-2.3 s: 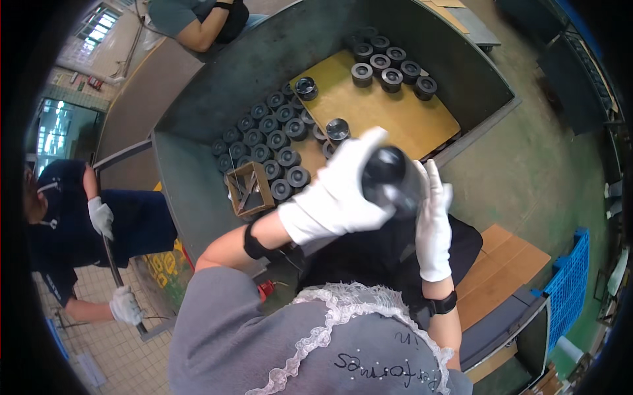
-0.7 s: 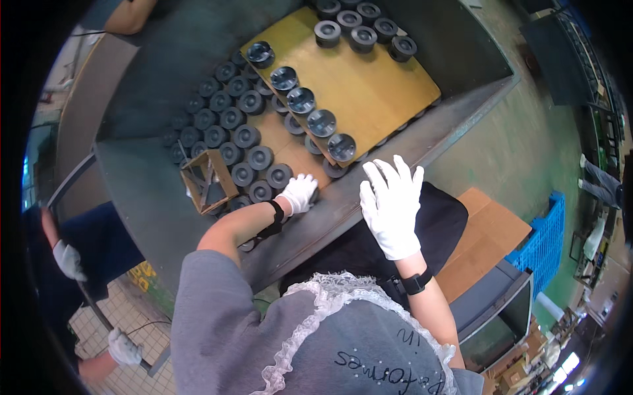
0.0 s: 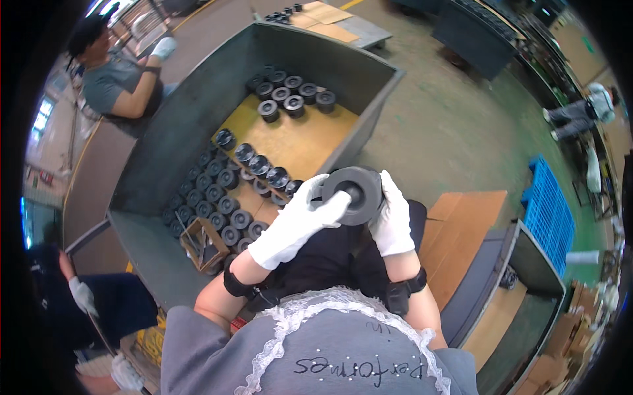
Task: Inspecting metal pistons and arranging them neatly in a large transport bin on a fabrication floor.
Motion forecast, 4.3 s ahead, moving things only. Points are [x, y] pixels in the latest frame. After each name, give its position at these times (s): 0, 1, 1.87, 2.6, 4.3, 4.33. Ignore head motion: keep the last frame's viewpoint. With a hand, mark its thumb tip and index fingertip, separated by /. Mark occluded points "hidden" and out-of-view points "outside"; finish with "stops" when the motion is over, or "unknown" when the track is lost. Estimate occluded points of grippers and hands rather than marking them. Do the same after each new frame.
dark gray metal piston: [352, 196] [414, 180] [383, 198] [376, 193] [386, 220] [381, 218]
left hand: [336, 190]/[333, 177] [318, 189]/[328, 189] [352, 181]/[368, 185] [358, 179]/[366, 175] [383, 244]/[372, 173] [382, 241]/[373, 172]
right hand: [384, 185]/[375, 171] [422, 181]/[424, 165] [403, 189]/[390, 184] [389, 199]/[355, 190] [416, 185]/[386, 169] [414, 184]/[384, 169]

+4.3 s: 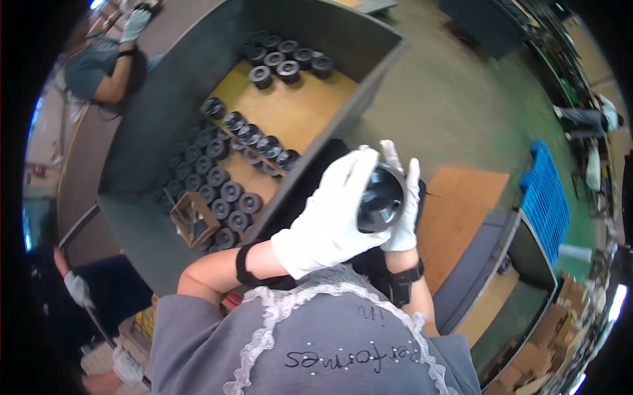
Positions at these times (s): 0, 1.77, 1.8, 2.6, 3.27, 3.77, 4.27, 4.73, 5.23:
dark gray metal piston: [379, 198] [307, 142] stops
dark gray metal piston: [250, 202] [255, 208] [255, 208] [271, 166] [387, 220] [373, 207] [357, 182] [319, 149] [373, 164]
left hand: [379, 227]/[372, 152] [261, 208]/[265, 197] [261, 209]/[264, 199] [280, 178]/[268, 152] [379, 200]/[365, 192] [357, 223]/[364, 186] [350, 184]/[362, 175] [327, 165]/[326, 149] [345, 135]/[362, 134]
right hand: [417, 165]/[384, 145] [320, 205]/[315, 182] [319, 207]/[313, 184] [327, 187]/[325, 169] [392, 197]/[371, 197] [364, 204]/[359, 191] [393, 170]/[379, 167] [389, 185]/[373, 179] [396, 186]/[354, 190]

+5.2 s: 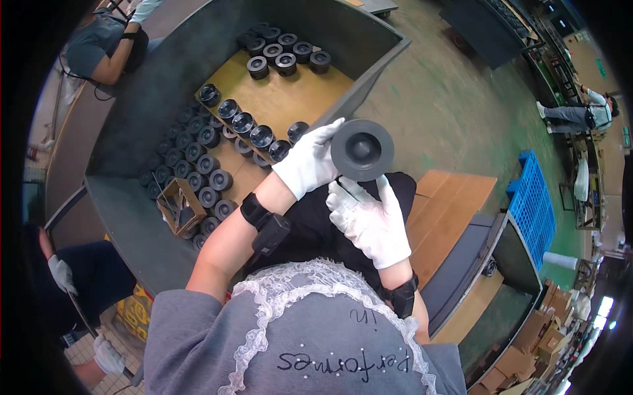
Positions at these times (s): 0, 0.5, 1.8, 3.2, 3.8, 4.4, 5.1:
dark gray metal piston: [362, 150] [367, 161] [371, 171] [267, 109] [281, 120] stops
left hand: [335, 122]/[352, 122] [353, 131]/[365, 137] [354, 162]/[367, 146] [273, 112]/[258, 101] [273, 133]/[268, 123] [233, 205]/[229, 207] [188, 197]/[182, 203]
right hand: [383, 175]/[342, 177] [396, 181]/[354, 169] [355, 187]/[408, 167] [292, 188]/[282, 163] [306, 191]/[289, 165] [297, 172]/[284, 152] [292, 175]/[278, 153]

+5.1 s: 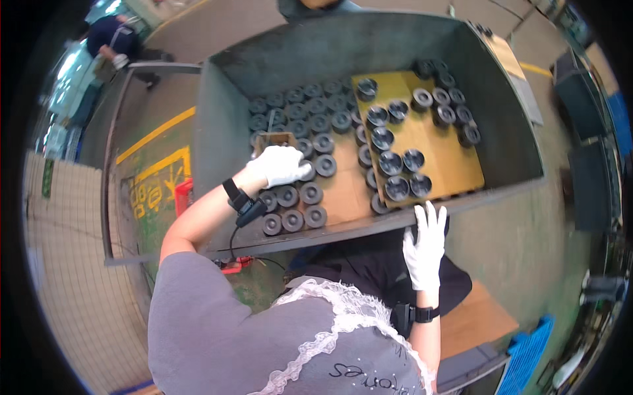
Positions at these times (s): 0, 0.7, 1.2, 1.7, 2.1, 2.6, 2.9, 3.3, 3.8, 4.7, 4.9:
dark gray metal piston: [325, 166] [326, 171] [374, 178] [476, 296] [468, 301] [456, 297] [458, 286] [475, 286] [480, 295] [473, 258] [447, 166]
left hand: [309, 170]/[296, 168] [334, 181]/[323, 160] [373, 168]/[379, 171] [466, 276]/[457, 274] [459, 272]/[451, 283] [457, 274]/[460, 284] [459, 263]/[465, 274] [495, 245]/[479, 269] [474, 276]/[485, 269] [455, 272]/[480, 212] [443, 183]/[442, 146]
right hand: [413, 231]/[420, 208] [405, 255]/[419, 226] [410, 238]/[428, 215] [488, 306]/[490, 293] [477, 313]/[477, 302] [469, 307]/[466, 294] [466, 311]/[461, 292] [478, 299]/[468, 268] [466, 293]/[493, 298] [495, 259]/[485, 228] [439, 223]/[456, 205]

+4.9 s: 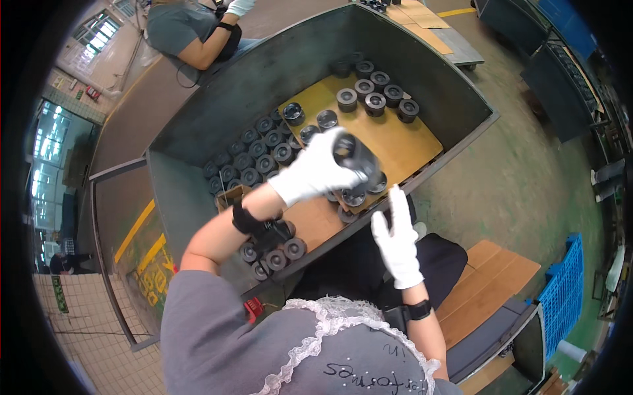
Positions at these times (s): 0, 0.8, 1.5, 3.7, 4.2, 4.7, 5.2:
dark gray metal piston: [355, 161] [340, 143] stops
dark gray metal piston: [276, 183] [276, 183] [279, 184] [454, 263] [466, 264] [447, 271] [451, 301]
left hand: [360, 178]/[350, 141] [350, 149]/[342, 137] [289, 190]/[268, 176] [452, 223]/[454, 226] [447, 236]/[459, 227] [438, 242]/[461, 244] [429, 319]/[453, 261]
right hand: [378, 216]/[390, 190] [362, 241]/[371, 218] [372, 244]/[383, 217] [471, 277]/[446, 254] [483, 274]/[468, 247] [412, 269]/[482, 271] [481, 280]/[465, 251]

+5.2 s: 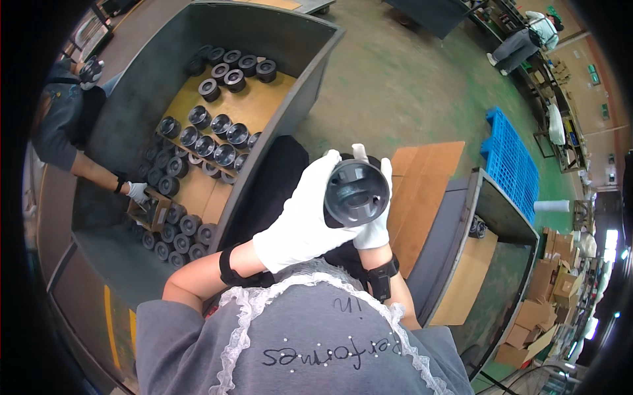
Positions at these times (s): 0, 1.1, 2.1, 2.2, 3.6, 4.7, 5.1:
dark gray metal piston: [356, 193] [275, 120] stops
dark gray metal piston: hidden hidden [227, 244] [226, 244] [373, 149] [377, 109] [359, 118]
left hand: [355, 227]/[335, 156] [288, 128]/[271, 122] [239, 249]/[241, 243] [239, 249]/[241, 243] [322, 145]/[341, 159] [307, 146]/[327, 133] [314, 150]/[339, 148]
right hand: [388, 165]/[355, 148] [347, 164]/[342, 162] [332, 191]/[336, 184] [330, 192]/[334, 185] [364, 161]/[352, 158] [375, 157]/[364, 139] [310, 181]/[367, 144]

